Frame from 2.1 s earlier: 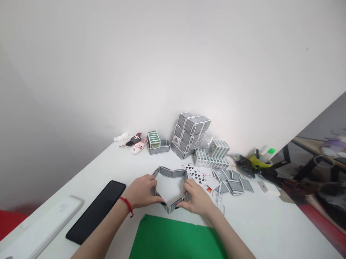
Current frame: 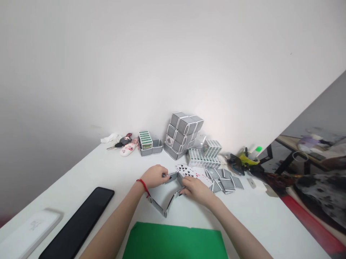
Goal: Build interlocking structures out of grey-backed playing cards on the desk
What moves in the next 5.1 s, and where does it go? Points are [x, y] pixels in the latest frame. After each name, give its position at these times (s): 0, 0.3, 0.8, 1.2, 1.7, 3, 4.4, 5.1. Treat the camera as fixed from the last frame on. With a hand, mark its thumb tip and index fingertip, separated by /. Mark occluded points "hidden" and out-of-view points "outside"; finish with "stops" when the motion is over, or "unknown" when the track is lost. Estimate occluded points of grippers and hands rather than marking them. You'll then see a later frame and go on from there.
heart-shaped frame of interlocked cards: [165, 193] [165, 193] [164, 197] [162, 186] [161, 178] [160, 176] [162, 177] [161, 180]
left hand: [169, 177]/[166, 180] [168, 181]/[171, 181] [170, 181]/[169, 183] [177, 202]/[173, 192] [161, 190]/[162, 194] [167, 191]/[165, 193] [156, 196]/[156, 196] [143, 168]/[148, 161]
right hand: [180, 192]/[185, 191] [186, 191]/[186, 193] [184, 194]/[185, 195] [184, 194]/[181, 190] [181, 184]/[178, 187] [178, 193]/[175, 191] [174, 194]/[173, 195] [174, 201]/[187, 168]

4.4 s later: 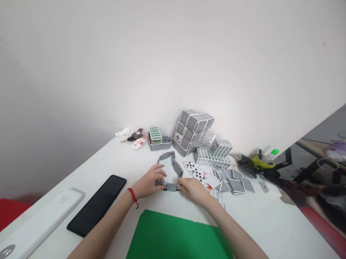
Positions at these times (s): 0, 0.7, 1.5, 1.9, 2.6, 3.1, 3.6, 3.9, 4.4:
heart-shaped frame of interlocked cards: [170, 171] [169, 174] [171, 181] [170, 185] [171, 185] [169, 189] [169, 190] [170, 190] [169, 185]
left hand: [164, 188]/[164, 188] [153, 161]/[157, 155] [159, 158]/[165, 159] [158, 161]/[165, 166] [157, 162]/[166, 163] [165, 175]/[168, 170] [171, 177]/[169, 170] [170, 174]/[171, 171] [155, 160]/[164, 164]
right hand: [180, 188]/[180, 189] [180, 194]/[194, 165] [191, 170]/[189, 162] [186, 167]/[181, 164] [188, 169]/[184, 168] [180, 174]/[181, 169] [179, 172]/[177, 168] [179, 170]/[176, 172] [182, 169]/[179, 168]

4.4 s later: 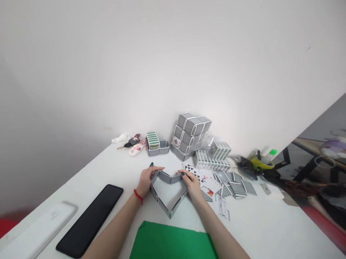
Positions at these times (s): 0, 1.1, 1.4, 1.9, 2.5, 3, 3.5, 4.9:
left hand: [153, 166]/[163, 170] [156, 168]/[163, 169] [155, 169]/[165, 173] [156, 172]/[167, 173] [154, 169]/[163, 171] [154, 169]/[163, 171] [157, 179]/[166, 170] [155, 179]/[165, 170]
right hand: [182, 175]/[179, 173] [187, 188]/[182, 172] [187, 183]/[181, 174] [187, 181]/[184, 172] unknown

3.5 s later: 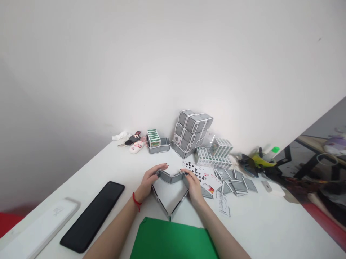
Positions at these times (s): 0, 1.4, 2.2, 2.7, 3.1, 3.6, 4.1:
heart-shaped frame of interlocked cards: [171, 193] [171, 186] [171, 189] stops
grey-backed playing card with black pips: [198, 174] [198, 174] [196, 173] [204, 165] [202, 188] stops
left hand: [158, 176]/[166, 167] [156, 176]/[166, 168] [150, 160]/[157, 161] [153, 162]/[158, 161] [155, 164]/[159, 164] stops
right hand: [186, 175]/[182, 171] [169, 212]/[163, 205] [200, 179]/[204, 174] [211, 169]/[209, 169] [216, 172]/[217, 173] [221, 174]/[228, 172] [222, 177]/[226, 170]

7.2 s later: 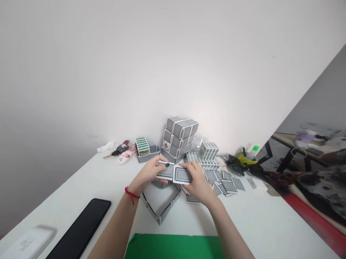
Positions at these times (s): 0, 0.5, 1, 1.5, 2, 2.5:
grey-backed playing card with black pips: [183, 175] [182, 176] [181, 175] [179, 176] [176, 176] [170, 175]
left hand: [169, 167]/[168, 164] [169, 167]/[167, 164] [168, 166]/[166, 164] [169, 167]/[167, 165] [173, 164]/[172, 164] [160, 155]/[162, 157]
right hand: [183, 180]/[180, 168] [182, 179]/[178, 168] [183, 180]/[179, 169] [181, 181]/[177, 168] [179, 181]/[177, 168] [169, 184]/[173, 165]

